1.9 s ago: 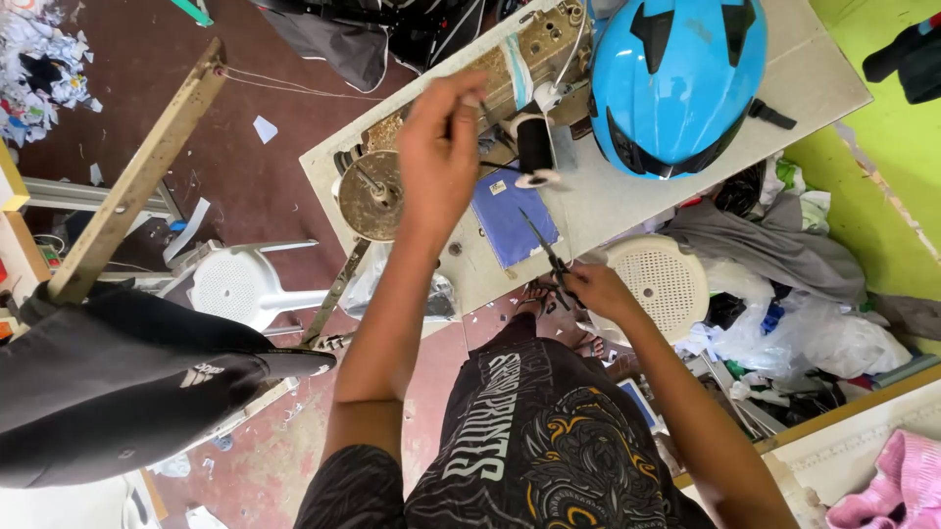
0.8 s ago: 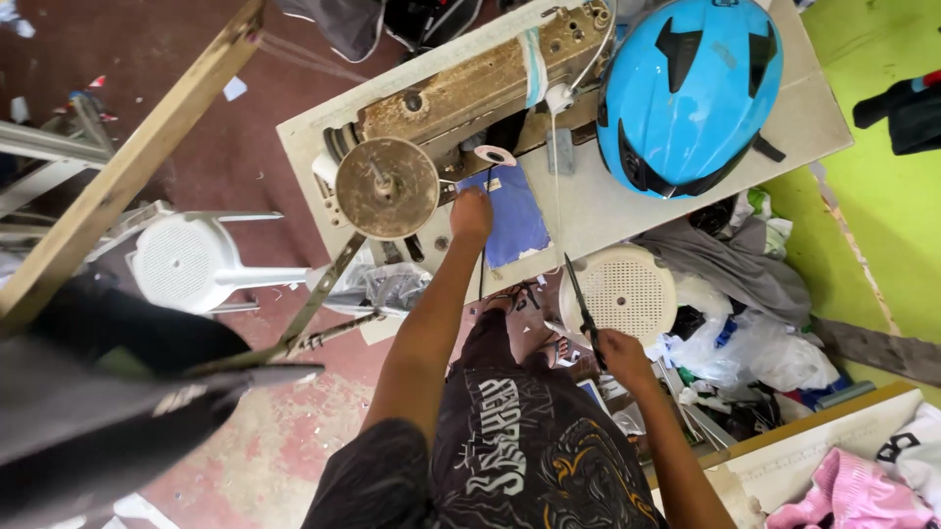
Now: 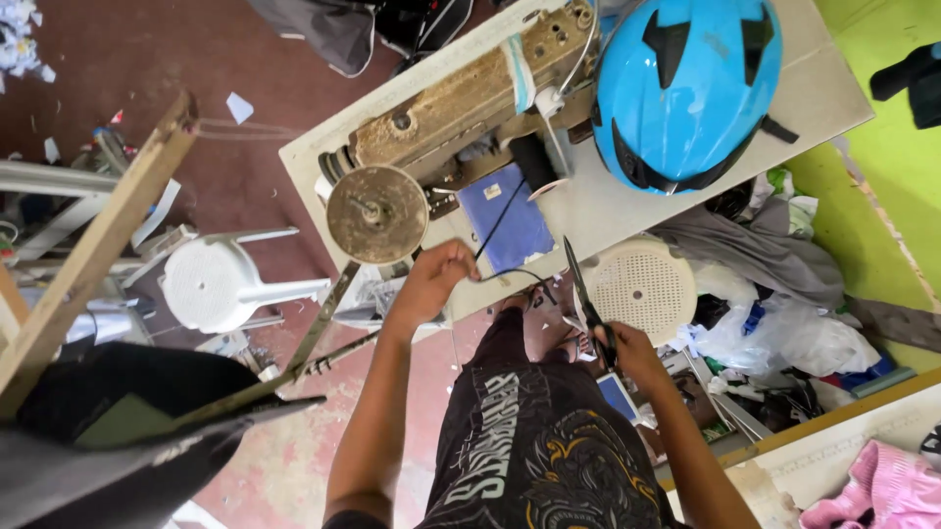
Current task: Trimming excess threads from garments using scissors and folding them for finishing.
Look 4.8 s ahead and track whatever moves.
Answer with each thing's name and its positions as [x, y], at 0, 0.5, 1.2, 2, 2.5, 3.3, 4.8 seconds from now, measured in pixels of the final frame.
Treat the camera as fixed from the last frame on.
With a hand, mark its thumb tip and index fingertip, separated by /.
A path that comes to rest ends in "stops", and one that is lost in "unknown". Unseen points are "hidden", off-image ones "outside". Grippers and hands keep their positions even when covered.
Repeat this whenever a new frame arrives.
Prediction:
black-handled scissors: [590, 310] [573, 304] [563, 308] [516, 246] [623, 371] outside outside
spool of black cord: [535, 163] [535, 163] [535, 163] [535, 163] [555, 190] [637, 324] hidden
length of black drawstring cord: [482, 264] [494, 252] [513, 246] [461, 267] [518, 276] [694, 387] outside
left hand: [471, 263]/[470, 272] [477, 288]/[470, 284] [500, 212]/[503, 218] [467, 218]/[463, 222] [544, 225]/[552, 216] [676, 399]/[695, 378] outside
right hand: [596, 328]/[590, 343] [580, 317]/[584, 340] [569, 333]/[571, 355] [521, 252]/[520, 278] [619, 412]/[614, 395] outside outside

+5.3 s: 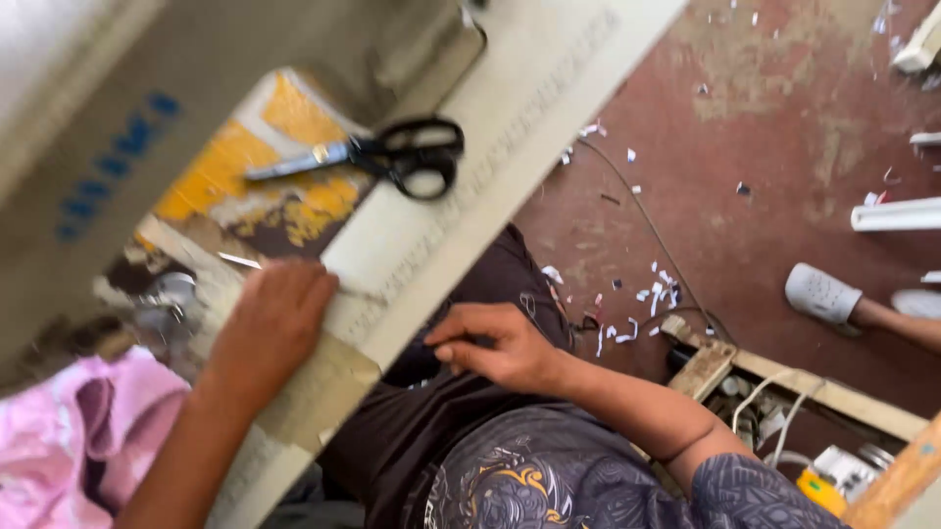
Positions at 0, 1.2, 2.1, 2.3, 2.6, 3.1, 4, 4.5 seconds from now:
length of black drawstring cord: [441, 344] [428, 447] [411, 419] [407, 419] [405, 424] [411, 430] [380, 512] [393, 469]
thin metal threading rod: [301, 278] [387, 463] [410, 438] [406, 441] [407, 441] [404, 452] [366, 425] [335, 402]
left hand: [321, 296]/[332, 284] [372, 476]/[379, 459] [409, 448]/[427, 447] [405, 449]/[421, 449] [406, 447]/[423, 450] [403, 465]/[413, 462] [319, 506]/[307, 497] [407, 466]/[427, 452]
right hand: [435, 352]/[428, 342] [443, 443]/[433, 436] [416, 418]/[411, 413] [415, 414]/[408, 412] [411, 418]/[397, 415] [414, 413]/[404, 415] [348, 482]/[341, 492] [355, 449]/[340, 439]

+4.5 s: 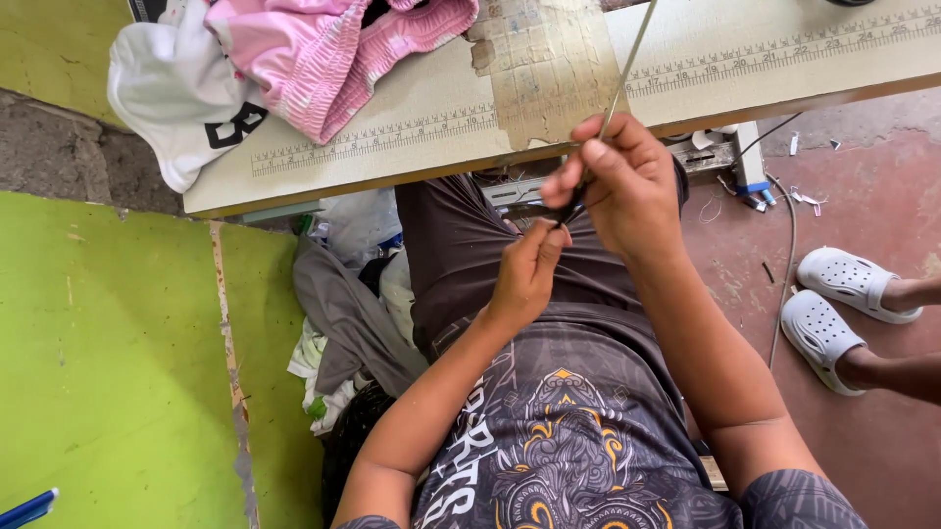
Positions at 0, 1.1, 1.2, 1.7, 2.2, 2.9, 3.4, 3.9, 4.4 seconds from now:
length of black drawstring cord: [562, 213] [589, 215] [589, 213] [584, 211] [771, 129] [736, 138] [728, 143] [756, 131] [745, 136]
thin metal threading rod: [620, 85] [604, 77] [593, 82] [590, 88] [561, 165] [525, 261] [538, 269] [558, 300] hidden
pink and white shorts: [294, 62] [327, 46] [334, 43] [269, 318] [491, 293] [488, 285] [489, 288] [509, 289] [497, 282]
left hand: [556, 233]/[570, 244] [296, 20]/outside outside [266, 278]/[318, 244] [478, 243]/[439, 269] [463, 286]/[424, 292] [461, 293]/[471, 283] [455, 323]/[464, 309] [477, 276]/[460, 266]
right hand: [589, 144]/[579, 131] [620, 136]/[598, 128] [614, 137]/[593, 130] [616, 142]/[595, 150] [641, 174]/[634, 192] [571, 260]/[590, 271] [530, 285]/[544, 270] [567, 301]/[581, 305] [567, 257]/[545, 241]

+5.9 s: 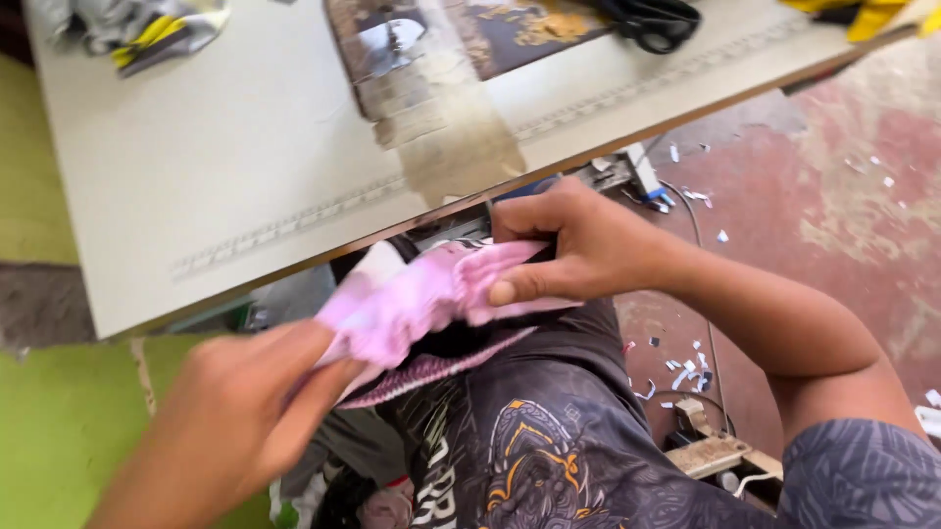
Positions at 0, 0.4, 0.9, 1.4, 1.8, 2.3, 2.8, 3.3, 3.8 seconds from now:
pink and white shorts: [426, 312] [456, 331] [467, 306] [438, 250] [473, 329] [477, 315] [469, 305] [461, 330] [465, 341]
left hand: [358, 376]/[309, 397] [370, 401]/[325, 406] [456, 349]/[414, 357] [357, 266]/[348, 240] [417, 403]/[419, 397] [439, 397]/[443, 390] [444, 369]/[416, 375] [359, 414]/[377, 382] [371, 405]/[357, 417]
right hand: [491, 302]/[540, 263] [536, 350]/[480, 258] [518, 347]/[472, 308] [514, 291]/[488, 281] [575, 335]/[581, 341] [533, 372]/[518, 349] [540, 333]/[545, 332] [568, 336]/[607, 306] [603, 303]/[588, 270]

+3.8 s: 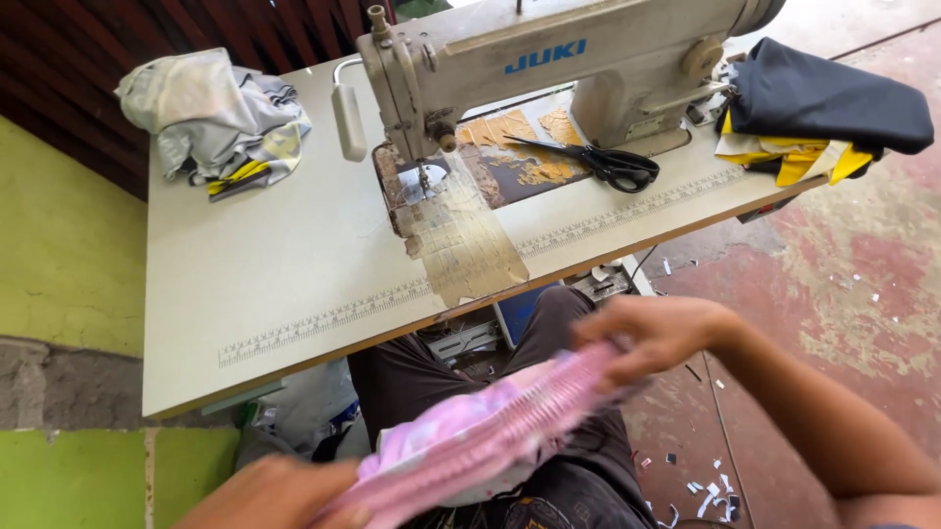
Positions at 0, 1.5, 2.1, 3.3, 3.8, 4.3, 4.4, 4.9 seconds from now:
pink and white shorts: [473, 433] [473, 427] [465, 431] [475, 432] [451, 438] [479, 443] stops
left hand: [382, 498]/[368, 511] outside/[334, 502] [445, 496]/[407, 494] [438, 491]/[398, 489] [336, 515]/[345, 507] [459, 470]/[410, 473] [460, 486]/[417, 488] [447, 468]/[413, 486]
right hand: [595, 399]/[582, 371] [668, 405]/[679, 367] [562, 409]/[560, 416] [573, 423]/[569, 427] [599, 423]/[626, 386] [563, 426]/[539, 421] [588, 424]/[571, 430] [557, 418]/[554, 423]

